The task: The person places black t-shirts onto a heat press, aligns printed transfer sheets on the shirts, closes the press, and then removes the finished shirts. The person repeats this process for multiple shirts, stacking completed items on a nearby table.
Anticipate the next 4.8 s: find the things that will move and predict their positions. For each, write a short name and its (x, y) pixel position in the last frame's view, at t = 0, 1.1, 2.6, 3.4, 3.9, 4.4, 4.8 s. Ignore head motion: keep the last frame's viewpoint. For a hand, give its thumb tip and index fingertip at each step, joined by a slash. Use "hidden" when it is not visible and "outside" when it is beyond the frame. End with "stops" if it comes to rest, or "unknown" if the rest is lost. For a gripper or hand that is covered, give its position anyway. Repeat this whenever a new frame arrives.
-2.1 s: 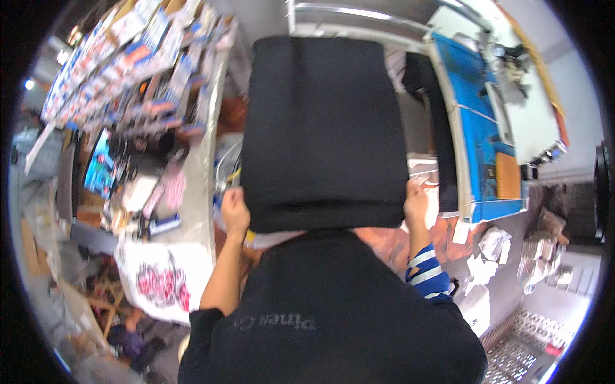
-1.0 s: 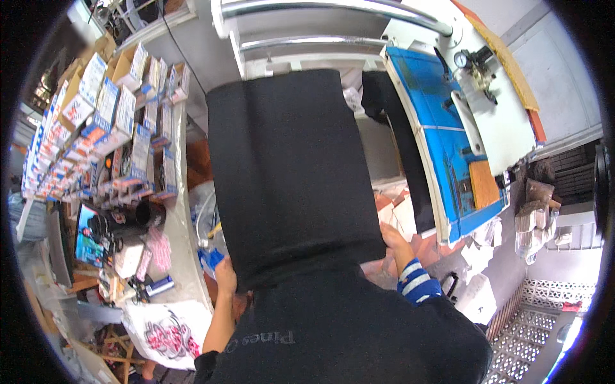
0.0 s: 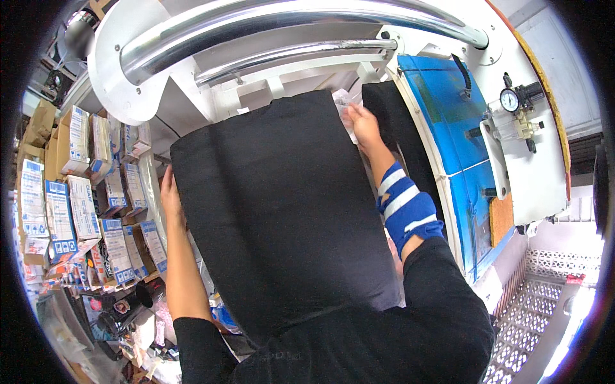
black t-shirt: (283, 211) (286, 210) (290, 228) (297, 240) (289, 239) (290, 212) (282, 214)
left hand: (178, 178)/(180, 173) (175, 169)/(168, 163) (241, 319)/(244, 313) (250, 323)/(239, 316) (314, 342)/(318, 330) (168, 196)/(174, 189) (168, 170)/(173, 170)
right hand: (342, 113)/(344, 109) (329, 106)/(338, 102) (396, 246)/(388, 244) (386, 259)/(394, 247) (364, 292)/(364, 291) (344, 110)/(339, 113) (338, 106)/(333, 110)

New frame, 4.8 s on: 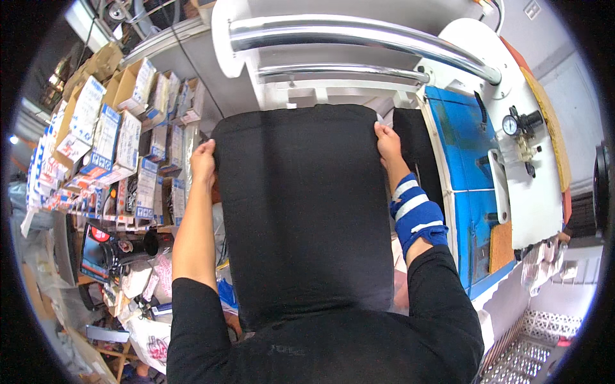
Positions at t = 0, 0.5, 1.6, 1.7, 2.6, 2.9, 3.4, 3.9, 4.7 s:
black t-shirt: (303, 211) (307, 208) (305, 223) (303, 220) (308, 213) (308, 213) (308, 213) (308, 213) (315, 210)
small pink transfer sheet: hidden hidden hidden hidden (174, 272) (163, 266) (324, 300) (341, 267) (331, 165)
left hand: (214, 140)/(217, 142) (220, 145)/(225, 146) (238, 297)/(243, 294) (240, 299)/(244, 296) (174, 272)/(164, 270) (167, 273)/(163, 272) (321, 309)/(314, 309) (332, 270)/(325, 266) (295, 121)/(302, 116)
right hand: (374, 124)/(369, 128) (372, 127)/(373, 133) (404, 268)/(397, 266) (404, 262)/(399, 260) (364, 317)/(364, 314) (358, 320)/(354, 312) outside/(270, 366) (362, 259)/(366, 250) (354, 154)/(358, 148)

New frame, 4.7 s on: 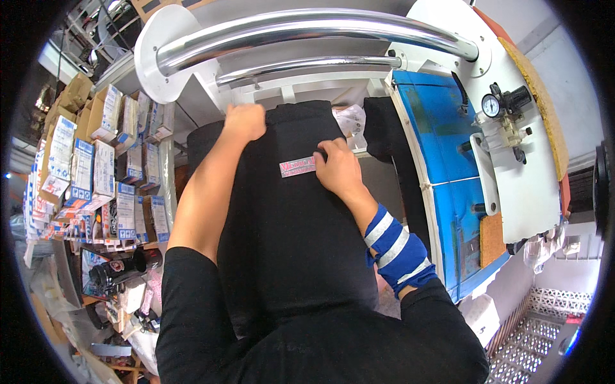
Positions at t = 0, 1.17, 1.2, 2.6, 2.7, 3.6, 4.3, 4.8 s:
black t-shirt: (293, 211) (291, 227) stops
blue and white heat press head: (476, 175) (476, 175) (476, 175) (476, 175) (476, 175) (476, 175) (476, 179) (443, 209)
left hand: (259, 125)/(267, 119) (289, 185)/(281, 164) (288, 184)/(280, 164) (283, 182)/(279, 164) (282, 182)/(279, 164) (276, 174)/(274, 162) (277, 172)/(276, 160) (231, 195)/(226, 182)
right hand: (321, 152)/(325, 145) (304, 184)/(312, 161) (304, 183)/(312, 160) (306, 182)/(311, 161) (305, 180)/(310, 160) (516, 244)/(522, 239) (510, 228)/(511, 228) (465, 263)/(475, 257)

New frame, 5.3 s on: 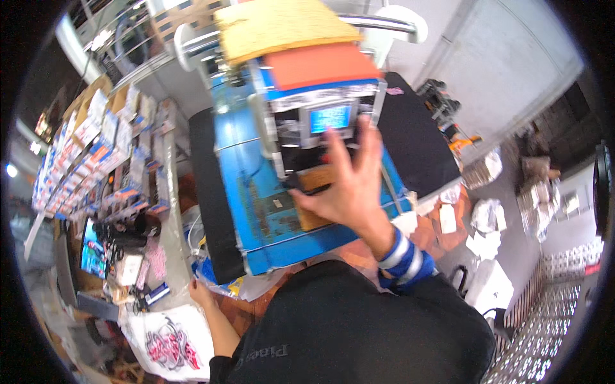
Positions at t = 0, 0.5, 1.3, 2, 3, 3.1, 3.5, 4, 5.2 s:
black t-shirt: (415, 139) (415, 139) (509, 190) (455, 283) (449, 299) (443, 306) (444, 288) (452, 243) (389, 133)
blue and white heat press head: (293, 139) (252, 145) stops
left hand: (197, 278)/(195, 275) (273, 295)/(276, 291) (495, 154)/(491, 152) (432, 287)/(435, 273) (425, 316)/(423, 314) (413, 317)/(413, 315) (423, 304)/(427, 298) (396, 269)/(400, 259) (308, 75)/(305, 76)
right hand: (303, 190)/(328, 126) (383, 188)/(394, 189) (561, 209)/(538, 204) (451, 286)/(444, 278) (457, 258)/(450, 253) (452, 273)/(445, 267) (455, 253)/(458, 249) (474, 216)/(473, 209) (417, 69)/(416, 70)

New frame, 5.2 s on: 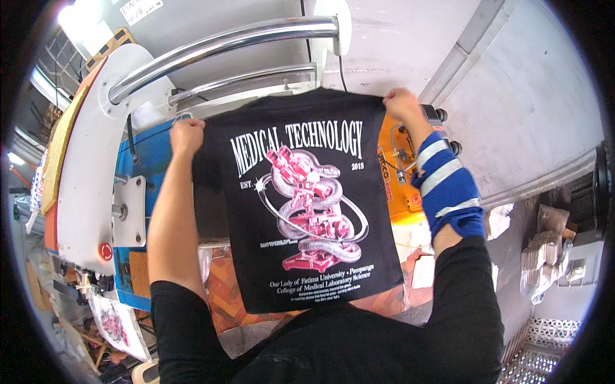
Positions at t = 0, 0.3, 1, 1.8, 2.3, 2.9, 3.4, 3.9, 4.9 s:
black t-shirt: (307, 202) (306, 208) (306, 212) (313, 211) (313, 210) (315, 209) (229, 157) stops
blue and white heat press head: (125, 206) (125, 206) (125, 206) (125, 206) (125, 206) (125, 206) (125, 206) (130, 209) (288, 181)
left hand: (200, 124)/(201, 124) (221, 117)/(220, 117) (251, 171)/(243, 154) (238, 290)/(237, 290) (300, 306)/(305, 288) (294, 304)/(295, 282) (109, 301)/(98, 292) (126, 269)/(105, 261) (143, 333)/(140, 329)
right hand: (385, 100)/(386, 100) (376, 102)/(378, 104) (344, 159)/(354, 142) (399, 268)/(402, 268) (325, 309)/(335, 284) (320, 305)/(331, 279) (316, 304)/(323, 279) (328, 339)/(328, 335) (303, 263)/(382, 246)

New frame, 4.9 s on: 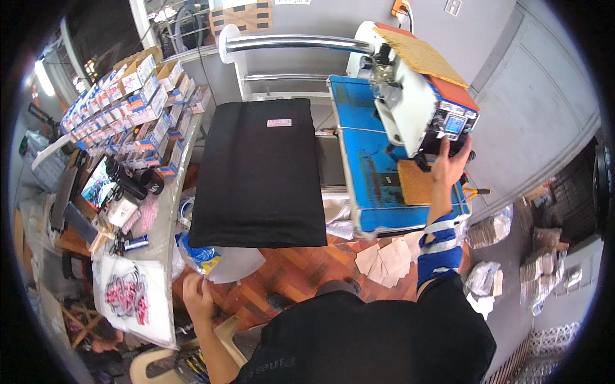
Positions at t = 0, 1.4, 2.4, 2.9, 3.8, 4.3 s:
black t-shirt: (261, 173) (242, 166) (345, 351) (274, 330) outside (220, 280)
small pink transfer sheet: (279, 123) (279, 123) hidden hidden (190, 359) hidden
left hand: (204, 281)/(202, 276) (199, 128)/(210, 130) (280, 300)/(284, 292) (201, 329)/(204, 314) (86, 351)/(85, 351) (129, 253)/(129, 251)
right hand: (446, 137)/(469, 134) (253, 206)/(254, 203) (434, 379)/(444, 373) (369, 351)/(365, 343) outside (355, 279)/(350, 271)

